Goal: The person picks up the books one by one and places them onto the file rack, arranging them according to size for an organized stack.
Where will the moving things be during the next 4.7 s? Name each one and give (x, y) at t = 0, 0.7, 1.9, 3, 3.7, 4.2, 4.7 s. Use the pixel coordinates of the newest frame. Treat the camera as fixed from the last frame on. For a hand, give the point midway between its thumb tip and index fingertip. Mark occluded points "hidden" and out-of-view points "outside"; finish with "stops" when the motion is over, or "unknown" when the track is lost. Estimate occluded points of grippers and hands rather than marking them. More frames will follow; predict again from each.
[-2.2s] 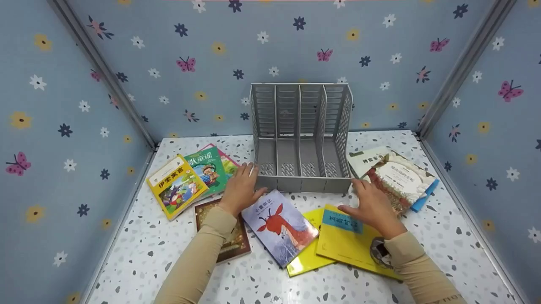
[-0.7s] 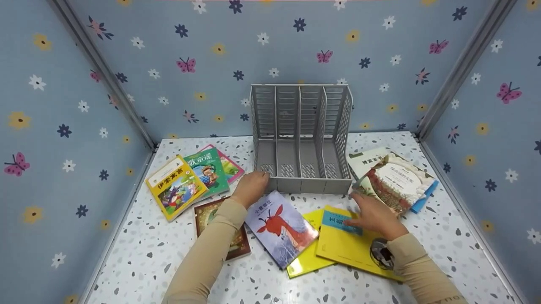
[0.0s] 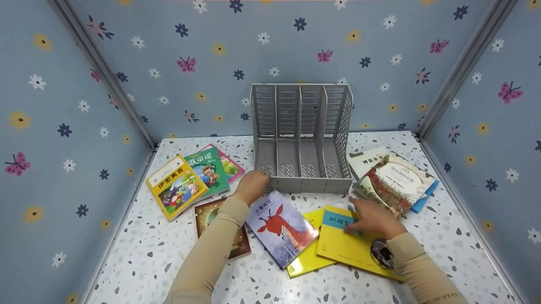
yellow book with blue title label: (359, 243) (359, 243) (360, 243) (362, 241) (363, 232) (364, 224) (360, 210)
right hand: (339, 209) (338, 212) (340, 215) (344, 210) (349, 202) (354, 195) (355, 181)

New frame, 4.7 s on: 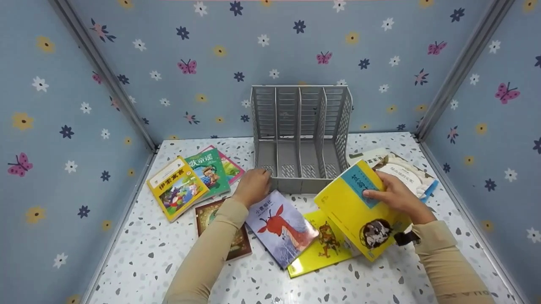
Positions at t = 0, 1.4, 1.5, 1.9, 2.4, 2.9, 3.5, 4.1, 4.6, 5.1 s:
yellow book with blue title label: (360, 210) (346, 179) (344, 179) (336, 179) (326, 178) (325, 179) (321, 175) (305, 161) (287, 149) (265, 132)
left hand: (264, 175) (290, 162) (292, 163) (302, 167) (306, 173) (305, 174) (301, 172) (286, 159) (269, 149) (248, 136)
right hand: (355, 181) (352, 159) (350, 159) (343, 159) (334, 159) (332, 160) (330, 160) (333, 162) (334, 166) (331, 174)

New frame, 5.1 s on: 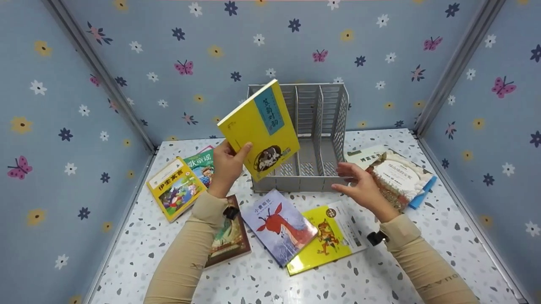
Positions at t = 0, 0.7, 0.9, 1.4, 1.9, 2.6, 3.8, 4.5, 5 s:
yellow book with blue title label: (261, 131) (250, 130) (247, 130) (249, 130) (252, 130) (253, 130) (257, 141) stops
left hand: (244, 135) (236, 136) (234, 137) (237, 137) (242, 136) (244, 134) (247, 144) (246, 147) (242, 149)
right hand: (328, 171) (324, 185) (324, 188) (322, 194) (322, 198) (319, 206) (320, 211) stops

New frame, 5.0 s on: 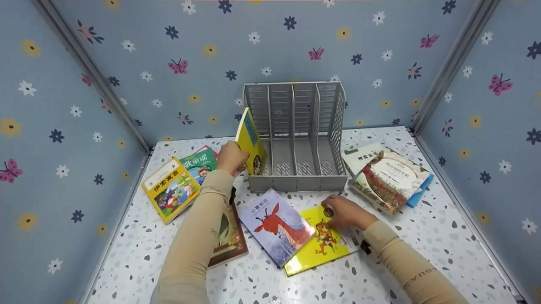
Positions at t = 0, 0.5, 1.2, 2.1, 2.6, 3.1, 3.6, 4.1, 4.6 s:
yellow book with cartoon figure and white band: (321, 239) (321, 239) (322, 238) (322, 237) (322, 236) (327, 233) (335, 224) (342, 210) (347, 201)
left hand: (238, 149) (239, 146) (243, 142) (240, 156) (238, 158) (240, 161) (244, 165) (247, 168) (254, 168)
right hand: (316, 211) (316, 212) (316, 213) (319, 207) (320, 203) (324, 198) (336, 189) (347, 179) (355, 172)

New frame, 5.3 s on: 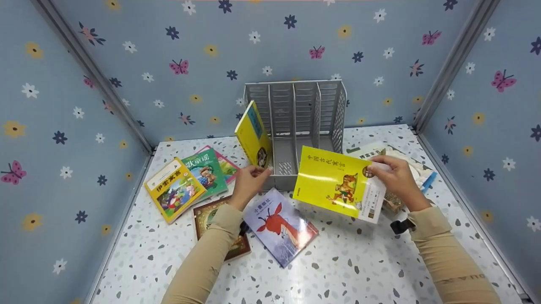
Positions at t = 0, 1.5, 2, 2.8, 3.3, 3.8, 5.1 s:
yellow book with cartoon figure and white band: (340, 183) (315, 162) (310, 163) (306, 160) (299, 157) (294, 154) (257, 141)
left hand: (264, 167) (291, 163) (288, 162) (284, 160) (278, 156) (274, 152) (244, 145)
right hand: (361, 160) (348, 153) (343, 156) (338, 156) (333, 154) (331, 154) (324, 168)

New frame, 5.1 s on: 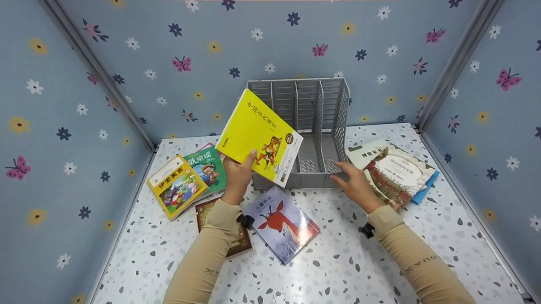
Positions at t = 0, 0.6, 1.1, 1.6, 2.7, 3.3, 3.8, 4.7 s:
yellow book with cartoon figure and white band: (260, 139) (251, 137) (247, 134) (248, 127) (259, 131) (261, 138) stops
left hand: (246, 142) (242, 141) (238, 139) (241, 132) (255, 142) (256, 148) (254, 146) (246, 155)

